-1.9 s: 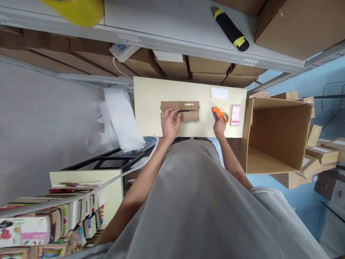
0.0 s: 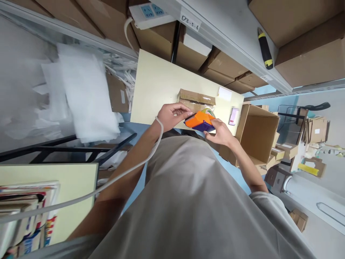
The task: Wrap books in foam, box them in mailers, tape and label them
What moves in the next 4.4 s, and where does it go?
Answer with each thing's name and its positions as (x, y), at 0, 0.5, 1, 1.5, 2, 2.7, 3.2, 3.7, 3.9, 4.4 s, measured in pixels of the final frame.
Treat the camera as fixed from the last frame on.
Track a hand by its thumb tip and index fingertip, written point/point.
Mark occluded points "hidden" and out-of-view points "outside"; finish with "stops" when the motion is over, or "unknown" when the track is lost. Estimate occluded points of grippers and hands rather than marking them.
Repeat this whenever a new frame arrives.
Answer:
orange and blue tape dispenser: (201, 121) (206, 121) (203, 102) (200, 100) (202, 101) (238, 108) (225, 110) (224, 106) (225, 109) (227, 109)
left hand: (194, 113)/(189, 113) (183, 106)/(179, 109) (176, 96)/(173, 99) (175, 97)/(174, 99) (180, 100)/(178, 102) (175, 100)/(174, 101) stops
right hand: (201, 131)/(205, 130) (205, 128)/(214, 129) (202, 108)/(212, 108) (197, 107)/(209, 107) (198, 108)/(204, 108) (231, 112)/(234, 115) (218, 114)/(220, 111) (215, 109)/(215, 108) (219, 113)/(219, 110) (217, 111)/(218, 106)

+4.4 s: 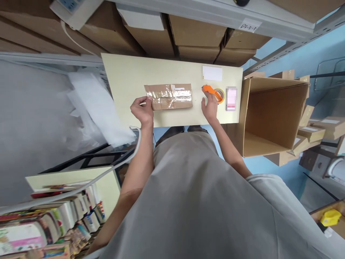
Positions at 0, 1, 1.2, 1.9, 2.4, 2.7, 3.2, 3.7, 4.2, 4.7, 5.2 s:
small brown cardboard mailer box: (169, 96) (169, 96) (169, 96) (169, 96) (169, 96) (169, 96) (169, 96) (168, 91) (163, 93) (151, 86) (151, 86)
orange and blue tape dispenser: (213, 94) (213, 94) (213, 94) (213, 94) (213, 94) (213, 94) (213, 94) (213, 94) (213, 94) (210, 93) (189, 114)
left hand: (149, 97)/(148, 98) (150, 98)/(148, 98) (149, 98)/(148, 98) (149, 97)/(149, 97) (149, 97)/(147, 97) (148, 97)/(147, 96) (148, 97)/(147, 96) (147, 94)/(148, 92) (145, 110)/(147, 105) (147, 119)/(146, 115) (190, 126)/(189, 124)
right hand: (203, 98)/(205, 91) (200, 106)/(196, 103) (199, 104)/(199, 95) (205, 87)/(202, 86) (211, 83)/(211, 79) (213, 85)/(210, 76) (213, 79)/(210, 76) (187, 91)/(190, 97) (186, 109)/(184, 111) (209, 100)/(213, 96) (191, 119)/(189, 117)

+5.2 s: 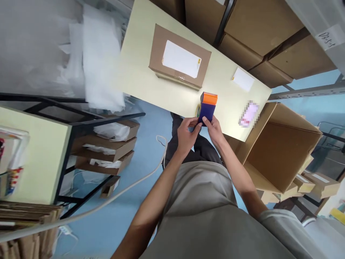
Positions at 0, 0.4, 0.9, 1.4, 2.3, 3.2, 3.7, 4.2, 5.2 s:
small brown cardboard mailer box: (180, 58) (180, 58) (180, 58) (180, 58) (180, 58) (174, 52) (170, 62) (174, 63) (173, 67)
orange and blue tape dispenser: (206, 108) (203, 120) (208, 128) (211, 129) (221, 101) (220, 102) (199, 113) (227, 112) (195, 97)
left hand: (200, 122)/(198, 119) (199, 131)/(196, 129) (196, 129)/(196, 117) (196, 130)/(195, 131) (184, 87)/(183, 88) (197, 78)/(188, 72) (179, 81)/(171, 74) (180, 81)/(169, 75) (167, 74)/(158, 46)
right hand: (205, 114)/(201, 113) (198, 128)/(196, 125) (208, 138)/(207, 130) (212, 137)/(209, 131) (220, 108)/(224, 107) (216, 109)/(218, 108) (198, 121)/(198, 119) (221, 117)/(222, 117) (195, 105)/(192, 104)

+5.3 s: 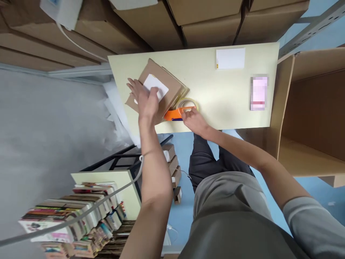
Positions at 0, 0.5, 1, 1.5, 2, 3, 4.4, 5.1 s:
orange and blue tape dispenser: (181, 112) (196, 115) (205, 96) (196, 107) (213, 94) (202, 74) hidden hidden
left hand: (158, 89)/(137, 78) (182, 89)/(165, 70) (186, 93)/(171, 76) (193, 96)/(178, 77) (197, 105)/(186, 86) (192, 97)/(189, 72) (179, 111)/(172, 96) (186, 111)/(178, 100)
right hand: (187, 117)/(185, 117) (203, 122)/(197, 116) (207, 105)/(206, 98) (200, 114)/(196, 112) (215, 101)/(214, 95) (198, 83)/(213, 73) (196, 61)/(197, 50) (189, 100)/(184, 102)

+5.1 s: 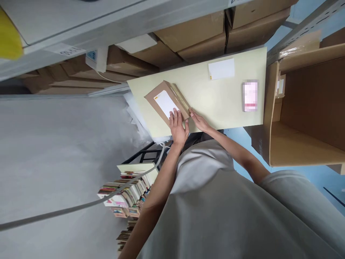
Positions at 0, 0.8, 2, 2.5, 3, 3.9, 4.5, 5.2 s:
small brown cardboard mailer box: (167, 103) (175, 108) (191, 109) (190, 104) (179, 100) stops
white shipping label: (222, 69) (222, 69) (222, 69) (222, 69) (222, 69) (220, 68) (227, 61) (240, 64)
left hand: (188, 120)/(181, 110) (157, 95)/(156, 94) (180, 113)/(180, 112) (181, 119)/(180, 112) (184, 113)/(166, 93) (209, 74)/(208, 73) (230, 82)/(226, 68) (230, 74)/(233, 63)
right hand: (190, 111)/(187, 110) (200, 108)/(193, 109) unknown

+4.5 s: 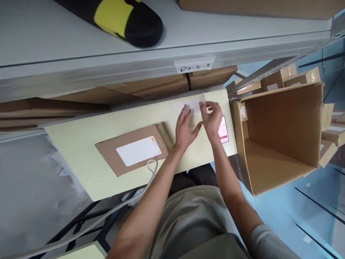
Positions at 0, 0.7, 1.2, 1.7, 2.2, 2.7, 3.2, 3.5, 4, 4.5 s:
white shipping label: (194, 104) (207, 103) (223, 112) (151, 168) (112, 229) outside outside outside outside outside
left hand: (201, 121)/(194, 107) (199, 110)/(201, 100) (209, 114)/(203, 99) (156, 185)/(159, 172) (97, 238)/(113, 205) outside outside outside outside outside
right hand: (202, 102)/(201, 102) (219, 99)/(215, 102) (231, 111)/(226, 113) (162, 187)/(159, 178) (137, 226)/(145, 198) outside/(136, 243) outside outside outside outside

